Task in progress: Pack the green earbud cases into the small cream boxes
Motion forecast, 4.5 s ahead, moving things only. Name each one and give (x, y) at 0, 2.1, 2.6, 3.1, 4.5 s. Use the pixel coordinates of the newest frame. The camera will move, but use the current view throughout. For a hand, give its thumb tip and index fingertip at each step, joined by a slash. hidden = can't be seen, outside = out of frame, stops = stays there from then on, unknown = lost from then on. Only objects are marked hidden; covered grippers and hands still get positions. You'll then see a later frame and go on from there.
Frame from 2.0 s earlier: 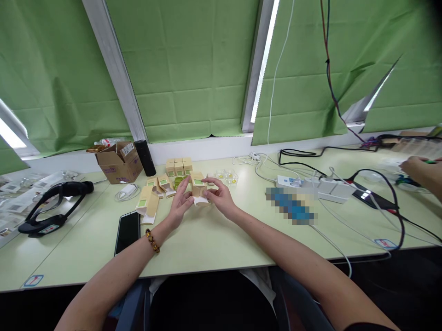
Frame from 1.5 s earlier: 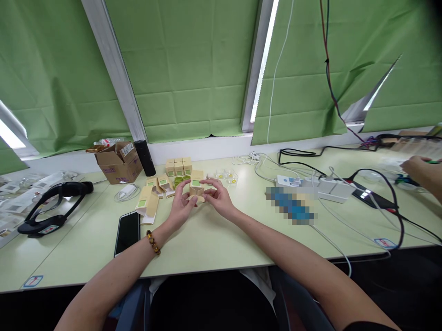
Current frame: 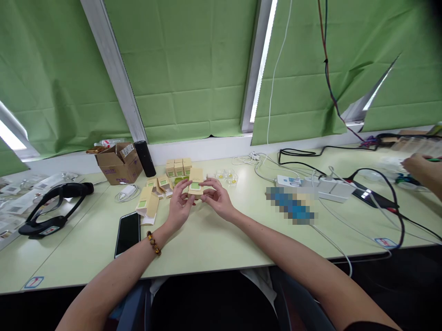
small cream box: (195, 184) (191, 195) stops
left hand: (195, 196)/(192, 183) (192, 204)/(184, 182) (192, 200)/(182, 182) (188, 200)/(178, 179) (187, 192)/(189, 185)
right hand: (201, 196)/(200, 186) (221, 191)/(217, 180) (217, 201)/(210, 186) (216, 201)/(209, 187) (210, 194)/(211, 184)

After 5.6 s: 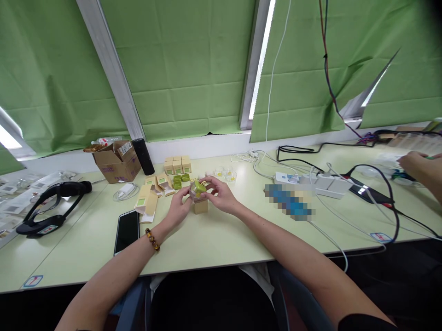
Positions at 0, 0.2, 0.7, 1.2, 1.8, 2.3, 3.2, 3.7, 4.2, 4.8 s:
green earbud case: (199, 188) (201, 189) (200, 195) (199, 198) (200, 199) (198, 199) hidden hidden hidden hidden
left hand: (192, 197)/(198, 189) (189, 199)/(195, 184) (190, 200)/(195, 185) (190, 200)/(196, 184) (190, 200)/(196, 184) (188, 196)/(193, 185) (194, 198)/(193, 192) (192, 198)/(193, 194) (190, 201)/(192, 201) (185, 196)/(189, 196)
right hand: (201, 194)/(200, 184) (204, 195)/(201, 186) (204, 199)/(200, 194) (202, 195)/(200, 197) (202, 190)/(200, 191) (208, 189)/(209, 183) (202, 196)/(202, 188) (204, 198)/(203, 196) (205, 201)/(204, 201) (205, 207)/(207, 200)

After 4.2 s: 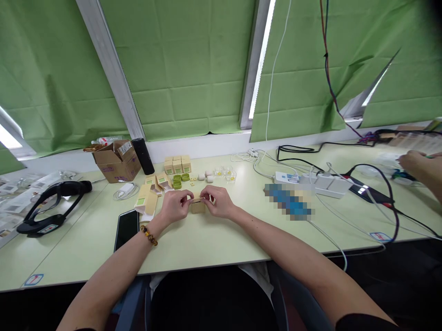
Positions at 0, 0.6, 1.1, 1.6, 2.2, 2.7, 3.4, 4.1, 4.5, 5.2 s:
small cream box: (198, 206) (198, 203) (200, 197) (200, 197) (200, 197) (200, 197) (197, 184) (195, 162) stops
left hand: (190, 201)/(192, 201) (184, 196)/(189, 195) (182, 200)/(187, 202) (183, 200)/(189, 200) (189, 200)/(191, 186) (200, 201)/(203, 189) (184, 197)/(187, 191) (187, 200)/(190, 195) stops
right hand: (204, 200)/(203, 200) (205, 206)/(206, 199) (211, 199)/(217, 199) (211, 196)/(215, 198) (210, 196)/(214, 198) (211, 197)/(213, 198) (203, 189)/(199, 179) (202, 164)/(201, 155) (201, 169)/(197, 164) (205, 166)/(201, 164)

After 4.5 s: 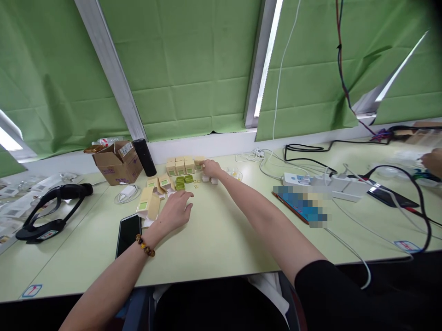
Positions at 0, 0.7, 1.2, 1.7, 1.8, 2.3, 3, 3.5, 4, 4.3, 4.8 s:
green earbud case: (180, 188) (180, 188) (180, 188) (182, 187) (182, 186) (201, 191) (202, 204) (203, 199) (204, 197) (203, 197) hidden
left hand: (190, 204)/(193, 198) (190, 205)/(194, 200) (194, 212)/(196, 205) unknown
right hand: (204, 170)/(200, 165) (208, 167)/(204, 164) (208, 203)/(206, 202) (207, 203)/(205, 201) (206, 202)/(204, 197) (203, 197)/(202, 185) (207, 209)/(203, 195) (209, 206)/(204, 190) (206, 206)/(204, 191) (208, 204)/(203, 190) (209, 205)/(208, 204)

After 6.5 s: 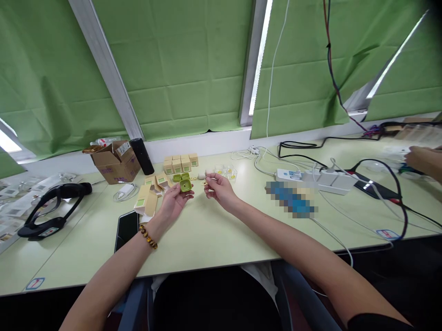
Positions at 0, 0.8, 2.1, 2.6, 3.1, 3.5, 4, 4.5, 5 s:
green earbud case: (185, 186) (192, 190) (199, 198) (201, 199) (200, 197) (197, 194) (201, 192) (200, 194) (203, 188)
tiny yellow insert: (206, 180) (204, 190) hidden hidden hidden hidden hidden hidden hidden
left hand: (183, 185)/(186, 184) (187, 187)/(194, 189) (197, 196)/(203, 193) (199, 199)/(203, 194) (196, 196)/(202, 192) (199, 196)/(194, 188) (196, 196)/(195, 195) (196, 195)/(195, 196) (190, 192)/(189, 188)
right hand: (204, 177)/(206, 180) (204, 192)/(204, 189) (204, 196)/(201, 197) (205, 198)/(202, 202) (206, 198)/(199, 198) (200, 201)/(198, 185) (202, 198)/(201, 186) (202, 198)/(199, 188) (205, 194)/(202, 182)

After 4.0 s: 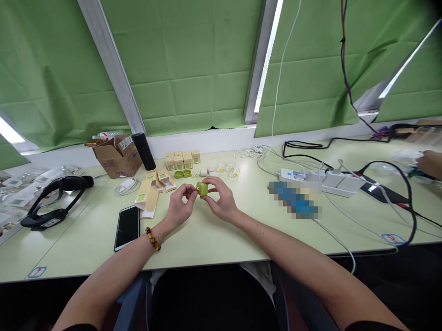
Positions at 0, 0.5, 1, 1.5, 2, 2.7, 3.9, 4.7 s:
left hand: (197, 192)/(196, 191) (197, 192)/(196, 192) (192, 189)/(190, 185) (198, 195)/(198, 183) (197, 196)/(198, 182) (196, 196)/(196, 183) (195, 193)/(196, 180) (200, 196)/(194, 177)
right hand: (203, 195)/(202, 183) (203, 195)/(200, 185) (206, 191)/(204, 178) (204, 194)/(203, 182) (204, 196)/(199, 192) (205, 196)/(195, 191) (202, 197)/(206, 182) (208, 189)/(204, 180)

